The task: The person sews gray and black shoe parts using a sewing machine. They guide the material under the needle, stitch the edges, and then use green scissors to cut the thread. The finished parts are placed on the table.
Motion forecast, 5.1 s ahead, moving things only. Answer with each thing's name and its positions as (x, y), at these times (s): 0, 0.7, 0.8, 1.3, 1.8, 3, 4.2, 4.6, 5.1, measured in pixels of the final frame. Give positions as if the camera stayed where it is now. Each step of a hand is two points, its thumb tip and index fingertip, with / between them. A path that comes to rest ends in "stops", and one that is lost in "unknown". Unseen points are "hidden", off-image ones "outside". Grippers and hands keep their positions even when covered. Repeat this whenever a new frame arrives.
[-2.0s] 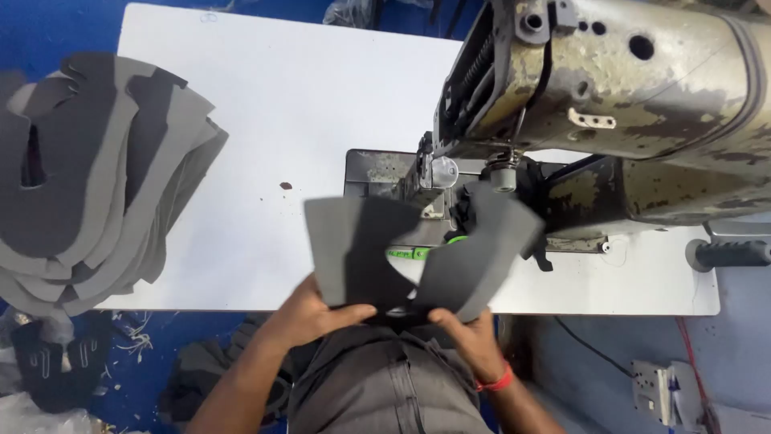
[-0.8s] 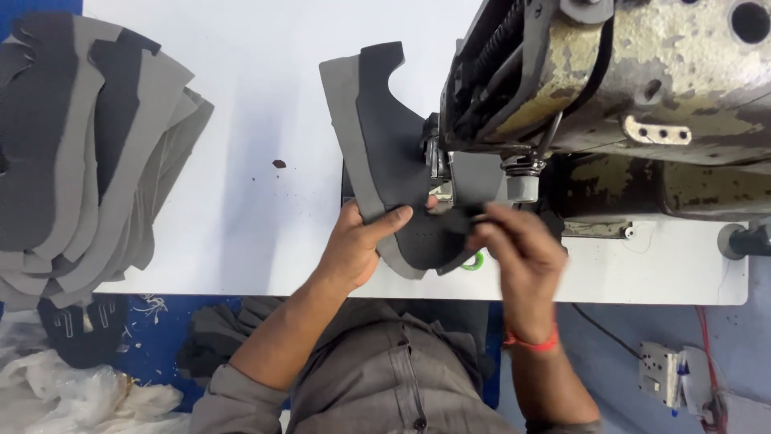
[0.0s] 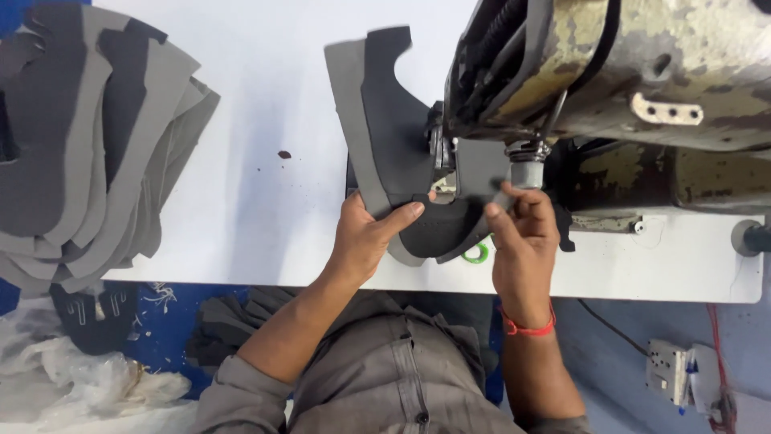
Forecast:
gray and black shoe upper: (407, 169) (406, 177) (407, 178) (409, 166) (419, 140) (417, 127) (415, 134) (416, 133) (423, 149)
small black trim piece: (441, 209) (442, 212) (443, 211) (444, 197) (446, 157) (433, 142) (431, 143) (432, 140) hidden
left hand: (421, 211)/(424, 191) (416, 214)/(414, 196) (416, 214)/(413, 196) (420, 198)/(418, 181) (425, 149)/(419, 132) (418, 133)/(382, 58) (422, 171)/(421, 156) (424, 158)/(419, 146) (421, 127)/(419, 116)
right hand: (494, 209)/(509, 192) (466, 217)/(480, 199) (465, 217)/(480, 199) (468, 206)/(487, 188) (472, 160)/(483, 140) (448, 151)/(451, 135) (443, 165)/(447, 142) (446, 165)/(446, 143) (446, 160)/(451, 132)

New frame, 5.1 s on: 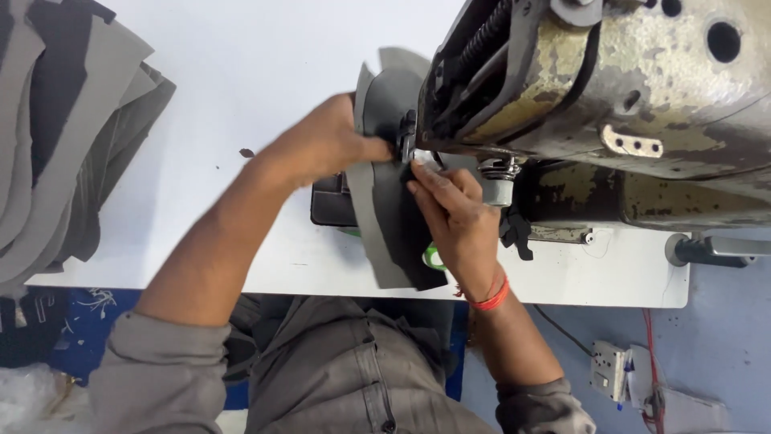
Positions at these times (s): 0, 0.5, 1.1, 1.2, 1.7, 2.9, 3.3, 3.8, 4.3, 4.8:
gray and black shoe upper: (392, 175) (390, 171) (381, 145) (380, 146) (386, 143) (373, 177) (376, 179) (361, 171) (367, 183) (378, 169)
small black trim piece: hidden hidden (395, 129) (392, 132) (392, 125) hidden (376, 169) (361, 159) (383, 157) (388, 142)
left hand: (389, 153)/(387, 141) (392, 139)/(394, 129) (384, 170)/(385, 159) (386, 169)/(384, 159) (387, 160)/(389, 156) (375, 152)/(367, 153) (377, 165)/(381, 170) (368, 160)/(381, 154) (377, 176)/(372, 177) (393, 179)/(379, 181)
right hand: (413, 187)/(418, 162) (404, 201)/(414, 165) (398, 229)/(417, 180) (396, 234)/(417, 180) (396, 224)/(416, 175) (393, 215)/(418, 163) (402, 215)/(426, 164) (372, 220)/(419, 166) (421, 182)/(432, 153) (444, 154)/(446, 142)

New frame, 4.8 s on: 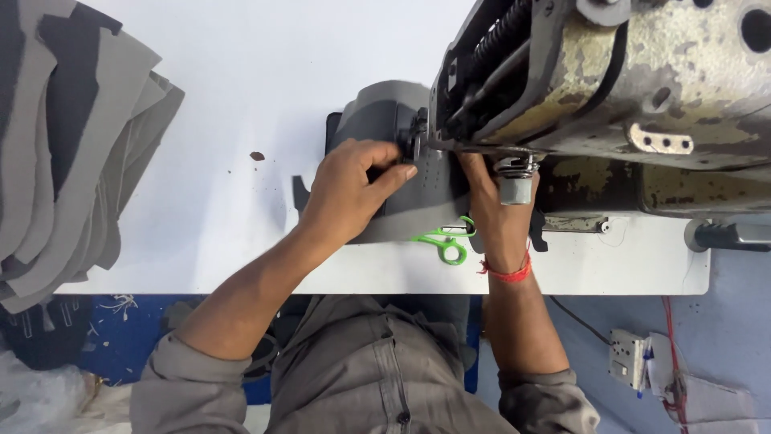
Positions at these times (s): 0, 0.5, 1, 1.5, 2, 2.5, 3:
gray and black shoe upper: (398, 163) (385, 129) (381, 176) (386, 190) (406, 160) stops
small black trim piece: (407, 135) (404, 129) (405, 124) (402, 121) (388, 131) (386, 126) (393, 129)
left hand: (413, 172)/(398, 175) (418, 165)/(400, 152) (402, 160)/(397, 164) (403, 155)/(403, 159) (407, 168)/(406, 149) (413, 166)/(410, 140) (410, 177)/(405, 154)
right hand: (465, 146)/(467, 133) (475, 134)/(481, 123) (427, 199)/(446, 159) (446, 165)/(451, 148) (477, 144)/(463, 128) (450, 151)/(456, 137) (448, 169)/(454, 161)

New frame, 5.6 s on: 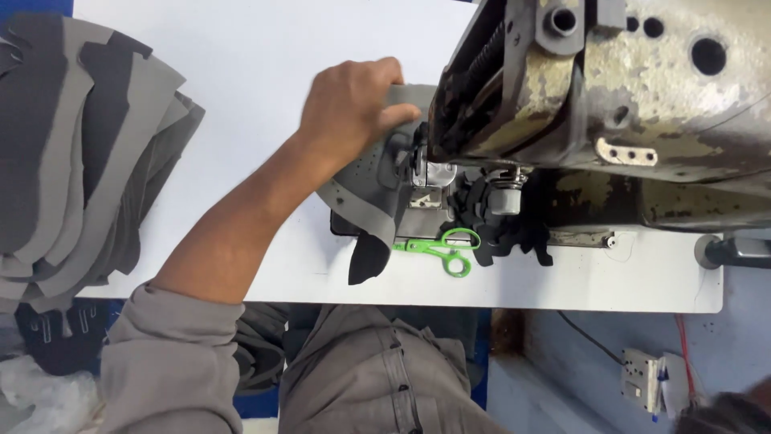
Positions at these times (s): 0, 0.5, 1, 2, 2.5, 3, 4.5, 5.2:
gray and black shoe upper: (376, 175) (331, 144) (315, 195) (262, 242) (238, 231) (268, 121) stops
gray and black shoe upper: (34, 139) (34, 139) (34, 139) (34, 139) (34, 139) (34, 139) outside (36, 231)
green scissors: (438, 250) (438, 250) (438, 250) (417, 300) (310, 332) (384, 307) stops
small black trim piece: (389, 163) (339, 169) (290, 175) (269, 230) (254, 215) (293, 111) stops
small black trim piece: hidden hidden hidden hidden hidden hidden (476, 256) (412, 294)
left hand: (418, 118)/(391, 99) (357, 65)/(335, 51) (298, 132)/(271, 126) (252, 190)/(241, 175) (236, 172)/(225, 152) (245, 131)/(214, 109) outside unknown

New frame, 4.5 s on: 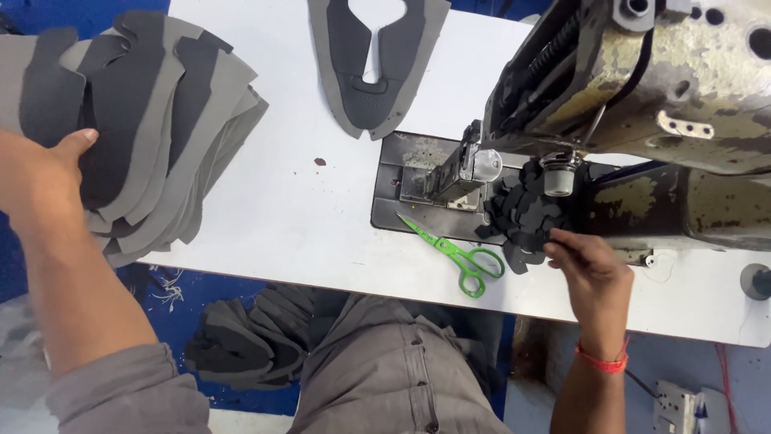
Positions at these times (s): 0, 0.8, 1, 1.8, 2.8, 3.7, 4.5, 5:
gray and black shoe upper: (90, 115) (164, 161) (191, 179) (445, 192) (441, 183) (441, 189) stops
small black trim piece: (535, 240) (469, 273) hidden hidden (465, 225) (472, 225) stops
right hand: (551, 247)/(558, 232) (482, 270)/(476, 261) (391, 339)/(382, 314) (534, 178)/(534, 173) (483, 233)/(485, 213) (491, 234)/(510, 224) stops

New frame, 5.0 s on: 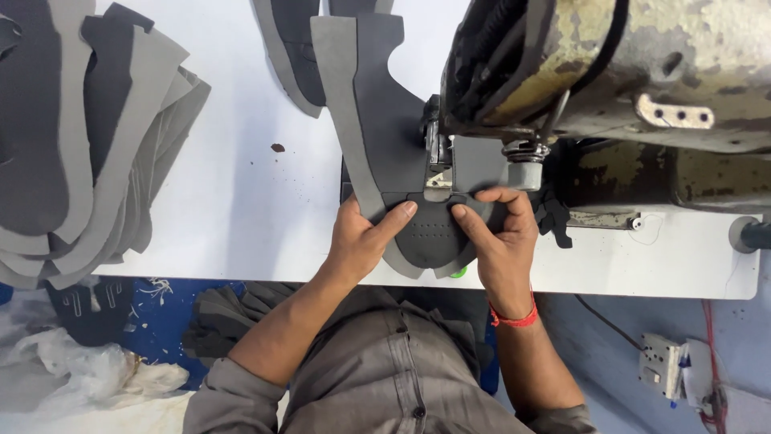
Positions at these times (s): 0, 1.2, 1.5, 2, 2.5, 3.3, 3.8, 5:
gray and black shoe upper: (398, 166) (411, 112) (409, 115) (419, 114) (413, 123) (411, 130) (408, 132) (416, 128)
small black trim piece: (436, 205) (436, 141) (430, 143) (427, 137) (430, 115) (420, 136) (419, 138) (427, 136)
left hand: (410, 207)/(412, 195) (420, 133)/(403, 108) (412, 143)/(390, 103) (413, 121)/(401, 84) (426, 85)/(447, 71) (408, 167)/(402, 145) (409, 159)/(405, 139) (420, 159)/(421, 152)
right hand: (459, 210)/(479, 198) (452, 147)/(462, 125) (446, 150)/(449, 132) (441, 142)/(447, 130) (440, 141)/(456, 132) (427, 153)/(455, 118) (442, 162)/(438, 138) (452, 164)/(445, 139)

